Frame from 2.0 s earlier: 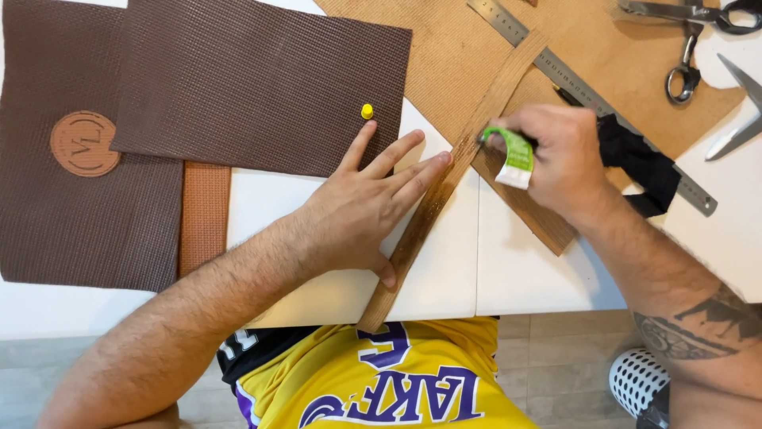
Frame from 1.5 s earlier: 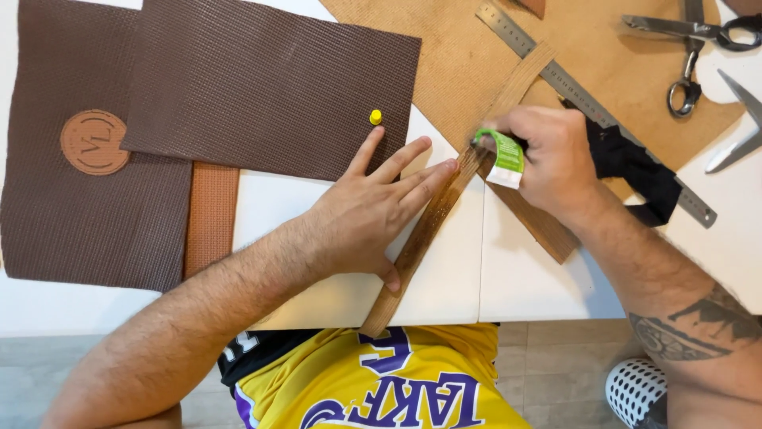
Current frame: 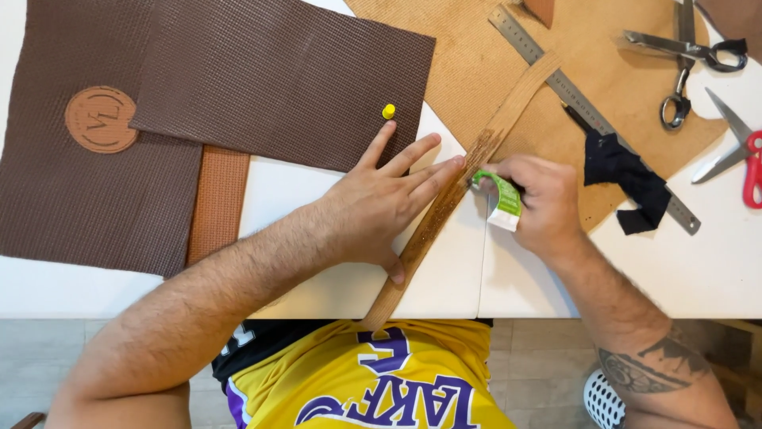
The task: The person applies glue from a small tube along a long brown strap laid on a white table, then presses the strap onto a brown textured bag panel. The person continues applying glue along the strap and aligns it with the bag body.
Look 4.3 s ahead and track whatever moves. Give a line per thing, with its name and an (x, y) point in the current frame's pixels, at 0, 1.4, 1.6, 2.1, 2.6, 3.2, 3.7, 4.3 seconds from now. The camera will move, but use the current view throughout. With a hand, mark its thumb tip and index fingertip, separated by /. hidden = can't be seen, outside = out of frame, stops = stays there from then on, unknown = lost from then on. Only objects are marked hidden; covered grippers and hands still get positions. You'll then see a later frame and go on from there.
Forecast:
green glue tube: (504, 194) (530, 178) (507, 165) (494, 166) (464, 215) (502, 189) (478, 193) (480, 194)
long tan leather strap: (456, 187) (473, 156) (466, 155) (465, 159) (467, 156) (474, 142) stops
left hand: (398, 291)/(460, 162) (419, 238)/(445, 155) (419, 260)/(424, 225) (414, 260)/(408, 237) (417, 251)/(407, 237) (420, 239)/(418, 220) (412, 285)/(411, 260) (411, 283)/(410, 259)
right hand: (465, 197)/(475, 192) (489, 165)/(489, 157) (466, 148)/(472, 149) (454, 152)/(465, 158) (434, 190)/(442, 198) (456, 180)/(459, 180) (441, 173)/(450, 182) (442, 178)/(451, 189)

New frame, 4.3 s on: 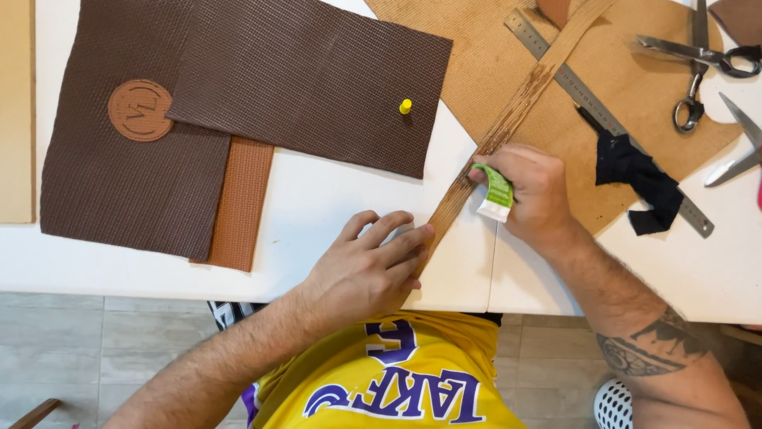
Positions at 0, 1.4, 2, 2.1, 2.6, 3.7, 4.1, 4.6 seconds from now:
green glue tube: (497, 188) (471, 236) (510, 203) (520, 207) (494, 206) (492, 184) (492, 186) (505, 183)
left hand: (425, 275)/(425, 251) (425, 277)/(414, 262) (509, 244)/(506, 188) (531, 225)/(518, 187) (520, 211)/(504, 191) (496, 169)/(499, 161) (509, 164)/(501, 167) (528, 160)/(517, 164)
right hand: (459, 172)/(468, 184) (437, 223)/(444, 225) (470, 209)/(486, 219) (477, 203)/(488, 220) (492, 202)/(493, 219) (514, 169)/(512, 191) (511, 167)/(511, 190) (500, 179)/(504, 202)

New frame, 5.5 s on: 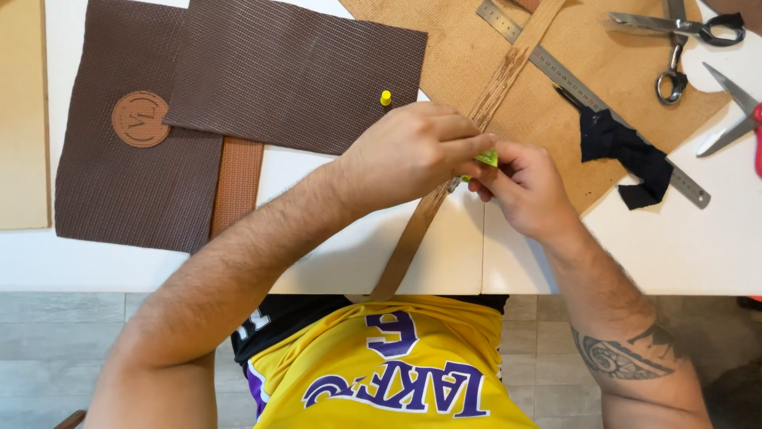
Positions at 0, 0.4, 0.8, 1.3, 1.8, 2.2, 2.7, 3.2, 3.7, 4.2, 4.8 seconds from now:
green glue tube: (481, 161) (467, 175) (475, 183) (459, 209) (475, 198) (487, 181) (498, 156) (492, 170) (488, 168) (460, 196) (443, 215)
long tan leather strap: (472, 131) (472, 131) (463, 145) (460, 141) (465, 140) (464, 139) (464, 135) (465, 135) (466, 137) stops
left hand: (486, 170)/(487, 147) (450, 186)/(441, 168) (402, 251)/(388, 260) (393, 250)/(381, 265) (393, 252)/(381, 266) (394, 253)/(380, 267) (395, 250)/(393, 256) (395, 254)/(396, 253) stops
right hand: (471, 163)/(471, 183) (463, 178)/(462, 178) (455, 180)/(456, 169) (443, 201)/(444, 194) (455, 189)/(460, 181) (466, 169)/(471, 163) (469, 150)/(474, 137) (471, 163)/(473, 159) (464, 160)/(474, 164) (444, 191)/(448, 194) (444, 199)/(439, 201)

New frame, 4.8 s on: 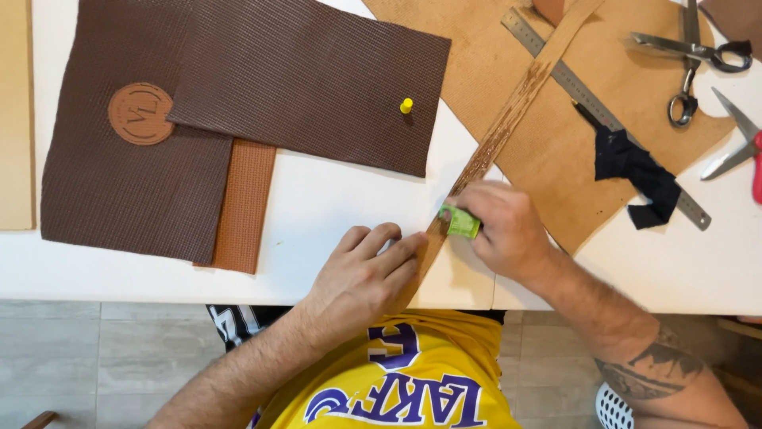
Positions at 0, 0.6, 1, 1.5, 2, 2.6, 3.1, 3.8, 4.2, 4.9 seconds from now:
green glue tube: (460, 220) (453, 248) (501, 223) (522, 210) (474, 223) (485, 217) (485, 220) (464, 244) (457, 248) (464, 230)
long tan leather strap: (493, 143) (487, 145) (495, 143) (489, 144) (483, 152) (488, 145) (488, 145) (478, 149) stops
left hand: (416, 260)/(416, 260) (410, 260)/(407, 264) (416, 260)/(413, 261) (358, 256)/(358, 252) (418, 252)/(424, 241) (481, 220)/(483, 199) (480, 229)/(481, 205) (413, 265)/(398, 268) (415, 272)/(403, 265) (402, 275)/(412, 264)
right hand: (461, 204)/(456, 205) (447, 236)/(448, 234) (490, 220)/(482, 219) (500, 222)/(500, 203) (441, 232)/(452, 215) (452, 223)/(464, 213) (454, 222)/(466, 214) (452, 234)/(446, 224) (438, 236)/(443, 226) (447, 223)/(446, 221)

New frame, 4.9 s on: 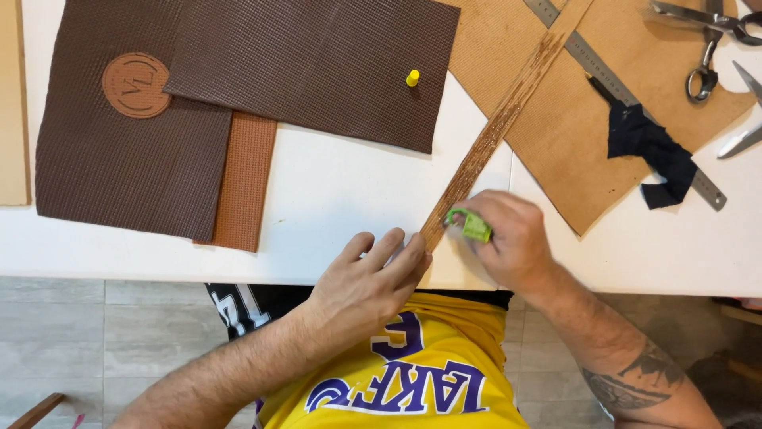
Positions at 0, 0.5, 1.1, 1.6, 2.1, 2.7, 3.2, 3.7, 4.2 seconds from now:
green glue tube: (472, 224) (473, 220) (467, 232) (467, 210) (458, 217) (446, 237) (536, 175) (490, 194) (475, 207)
long tan leather strap: (491, 137) (488, 136) (487, 136) (488, 134) (488, 132) (487, 137) (483, 137) (469, 154) (464, 154)
left hand: (408, 269)/(418, 258) (407, 270)/(420, 257) (398, 281)/(419, 252) (398, 280)/(419, 254) (398, 282)/(422, 251) (399, 276)/(420, 252) (423, 257)/(428, 229) (427, 257)/(422, 239) (417, 253)/(420, 236)
right hand: (454, 216)/(453, 214) (458, 219)/(451, 217) (438, 228)/(451, 220) (437, 207)/(457, 216) (433, 210)/(449, 219) (426, 225)/(436, 228) (526, 160)/(522, 175) (460, 181)/(473, 182) (444, 201)/(461, 205)

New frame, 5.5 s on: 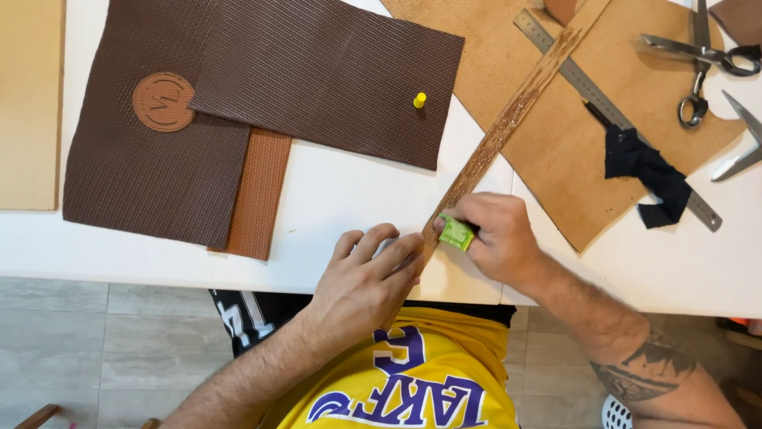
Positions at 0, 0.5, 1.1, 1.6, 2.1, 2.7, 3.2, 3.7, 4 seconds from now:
green glue tube: (455, 231) (453, 222) (525, 184) (579, 184) (586, 179) (628, 171) (613, 122) (595, 77) (588, 72)
long tan leather strap: (474, 169) (476, 166) (474, 173) (474, 176) (454, 173) stops
left hand: (424, 270)/(424, 252) (425, 271)/(424, 253) (418, 275)/(421, 256) (408, 285)/(407, 272) (369, 272)/(366, 266) (287, 235)/(288, 237) (438, 168)/(447, 141) (592, 84)/(574, 70) (578, 85)/(596, 63)
right hand: (437, 213)/(452, 217) (439, 214)/(448, 215) (498, 174)/(504, 181) (568, 178)/(568, 186) (579, 171)/(575, 177) (620, 160)/(609, 174) (598, 116)/(597, 125) (562, 91)/(578, 100) (554, 88)/(580, 96)

